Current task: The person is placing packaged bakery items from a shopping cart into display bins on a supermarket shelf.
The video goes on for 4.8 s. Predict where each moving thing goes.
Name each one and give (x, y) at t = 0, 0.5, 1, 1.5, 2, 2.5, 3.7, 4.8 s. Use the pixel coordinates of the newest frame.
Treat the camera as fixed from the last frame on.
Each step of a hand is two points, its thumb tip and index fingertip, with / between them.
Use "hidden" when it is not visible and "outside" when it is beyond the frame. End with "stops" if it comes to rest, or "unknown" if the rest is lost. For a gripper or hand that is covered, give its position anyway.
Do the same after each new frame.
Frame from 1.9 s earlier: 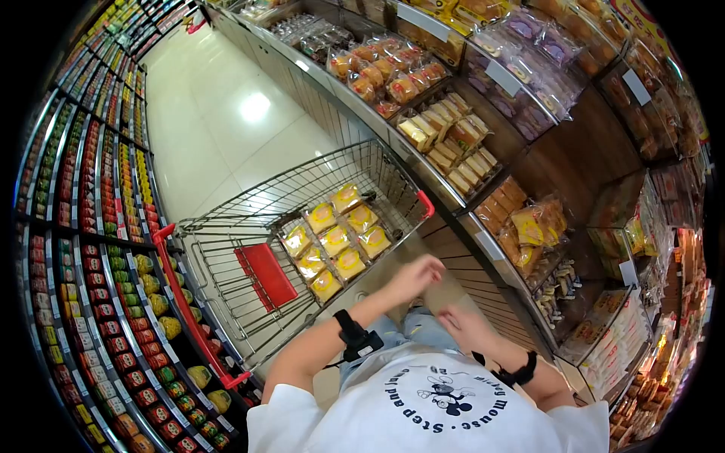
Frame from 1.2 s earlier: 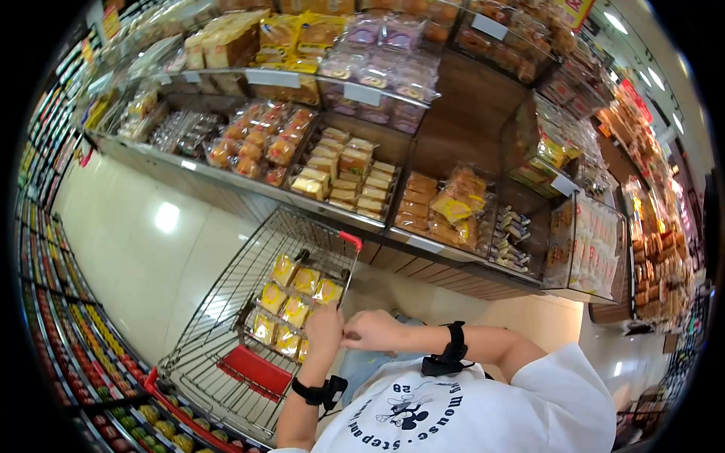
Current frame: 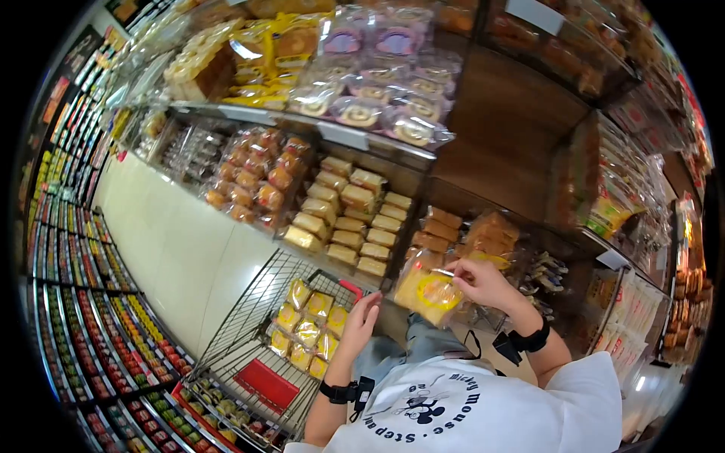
yellow-label packaged toast: (428, 292) (294, 333) (346, 303) (344, 291) (350, 299) stops
yellow-label packaged toast: (489, 246) (489, 246) (489, 246) (489, 246) (489, 246) (486, 244) (330, 319) (336, 291)
left hand: (377, 308)/(377, 296) (287, 340)/(283, 334) (347, 317)/(346, 315) (336, 331)/(339, 319) (324, 346)/(327, 341) (363, 305)/(370, 298) (316, 342)/(313, 332) (309, 324)/(307, 315)
right hand: (456, 280)/(457, 276) (300, 327)/(309, 318) (340, 295)/(349, 284) (339, 305)/(336, 293) (311, 316)/(310, 309) (484, 273)/(495, 254) (338, 324)/(347, 301) (334, 284)/(329, 267)

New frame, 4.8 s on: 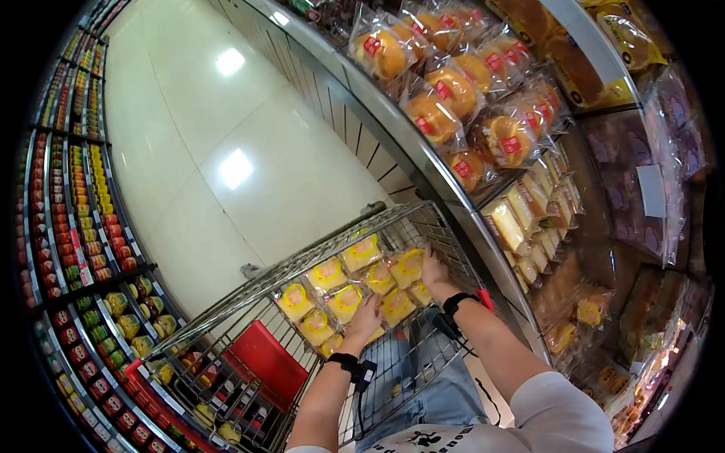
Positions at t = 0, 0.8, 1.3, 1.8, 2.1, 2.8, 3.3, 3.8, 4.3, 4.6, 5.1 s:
yellow-label packaged toast: (591, 308) (591, 308) (591, 308) (591, 308) (591, 308) (592, 306) (607, 324) (486, 360) (416, 297) (413, 272) (402, 256)
left hand: (378, 310)/(376, 295) (360, 312)/(364, 300) (359, 310)/(362, 298) (372, 327)/(373, 317) (458, 338)/(465, 324) (499, 363)/(499, 351) (463, 364)/(460, 343) (437, 358)/(431, 344) (404, 311)/(399, 312) (399, 279)/(392, 272) (391, 285)/(387, 263)
right hand: (426, 266)/(430, 242) (408, 277)/(394, 264) (403, 273)/(392, 263) (394, 305)/(387, 298) (483, 365)/(478, 353) (598, 334)/(603, 327) (623, 345)/(626, 341) (513, 374)/(521, 355) (428, 294)/(428, 277) (419, 291)/(413, 277) (406, 269)/(399, 258)

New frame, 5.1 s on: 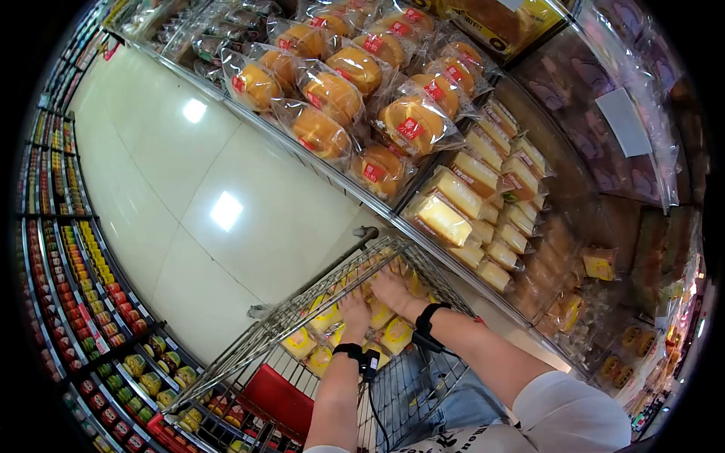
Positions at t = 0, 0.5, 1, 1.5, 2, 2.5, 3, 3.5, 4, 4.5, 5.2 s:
yellow-label packaged toast: (599, 263) (599, 263) (599, 263) (599, 263) (595, 262) (520, 420) (335, 427) (341, 392) (330, 387) (337, 388) (337, 388)
left hand: (366, 301)/(355, 280) (354, 330)/(350, 313) (398, 378)/(395, 366) (470, 373)/(467, 358) (446, 411)/(441, 398) outside outside/(313, 442) (331, 399)/(326, 398) (338, 397)/(338, 390) outside/(320, 450) outside
right hand: (374, 283)/(365, 273) (362, 310)/(362, 298) unknown

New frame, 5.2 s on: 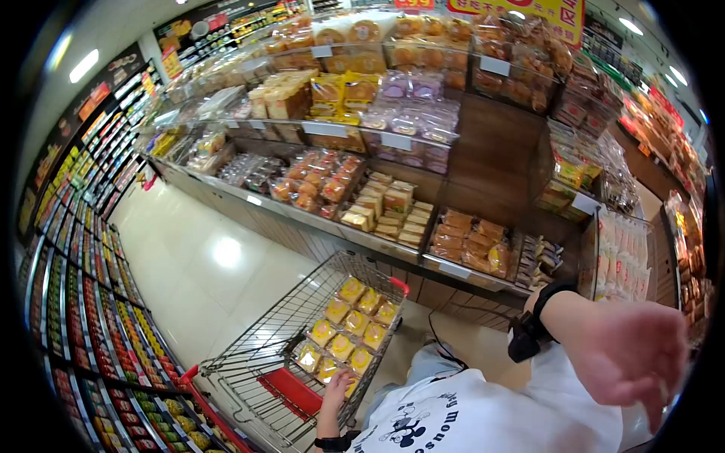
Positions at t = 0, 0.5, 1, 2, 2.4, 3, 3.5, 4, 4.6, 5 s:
yellow-label packaged toast: (498, 258) (496, 257) (494, 260) (354, 371) (327, 379) (321, 369) (311, 363) stops
left hand: (346, 376)/(348, 370) (403, 319)/(402, 316) (417, 303)/(416, 300) (337, 378)/(321, 360) (316, 387)/(305, 383) (320, 377)/(311, 379) (314, 373)/(303, 373) (333, 376)/(327, 370) (329, 372)/(327, 368) (361, 367)/(358, 358)
right hand: (641, 321)/(658, 306) (504, 250)/(505, 242) (496, 249)/(506, 235) (337, 357)/(330, 348) (322, 371)/(329, 362) (318, 362)/(327, 356) (318, 359)/(321, 354) (325, 365)/(321, 364) (348, 342)/(345, 339) (408, 329)/(406, 320)

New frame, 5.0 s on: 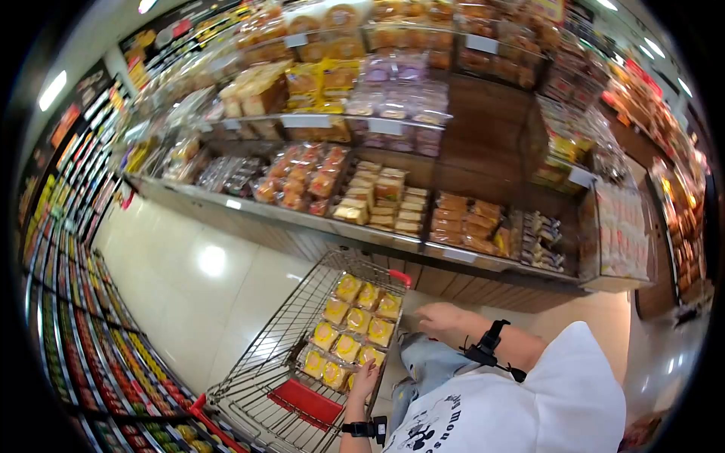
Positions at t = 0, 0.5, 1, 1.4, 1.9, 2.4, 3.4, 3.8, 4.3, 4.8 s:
yellow-label packaged toast: (502, 241) (502, 241) (496, 241) (505, 236) (499, 233) (444, 266) (316, 375) (306, 361) stops
left hand: (377, 368)/(373, 360) (400, 330)/(394, 324) (423, 302)/(415, 298) (406, 327)/(399, 322) (380, 375)/(372, 369) (358, 392)/(356, 383) (309, 388)/(309, 387) (302, 368)/(296, 367) (326, 371)/(327, 369) (332, 381)/(333, 376)
right hand: (423, 323)/(419, 314) (502, 220)/(506, 214) (499, 221)/(498, 221) (501, 213)/(501, 214) (499, 242)/(501, 241) (490, 247)/(487, 248) (314, 366)/(317, 356) (305, 351)/(307, 346) (313, 347)/(315, 345) (360, 300)/(360, 296)

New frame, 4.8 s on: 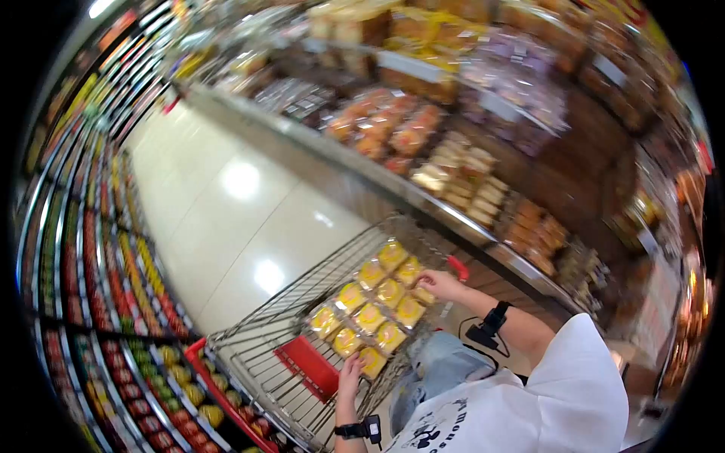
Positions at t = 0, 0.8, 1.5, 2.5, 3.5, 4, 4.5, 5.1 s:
yellow-label packaged toast: hidden hidden (559, 260) (377, 358) (390, 339) stops
left hand: (358, 362)/(358, 355) (411, 354)/(407, 347) (426, 342)/(421, 335) (371, 372)/(367, 367) (387, 345)/(385, 348) (375, 347)/(375, 344) (426, 346)/(428, 339) (434, 326)/(431, 322)
right hand: (421, 285)/(419, 280) (550, 281)/(548, 280) (567, 257)/(565, 258) (388, 353)/(389, 340) (399, 334)/(401, 335) (391, 309)/(394, 305) (532, 284)/(530, 280) (554, 269)/(556, 258)

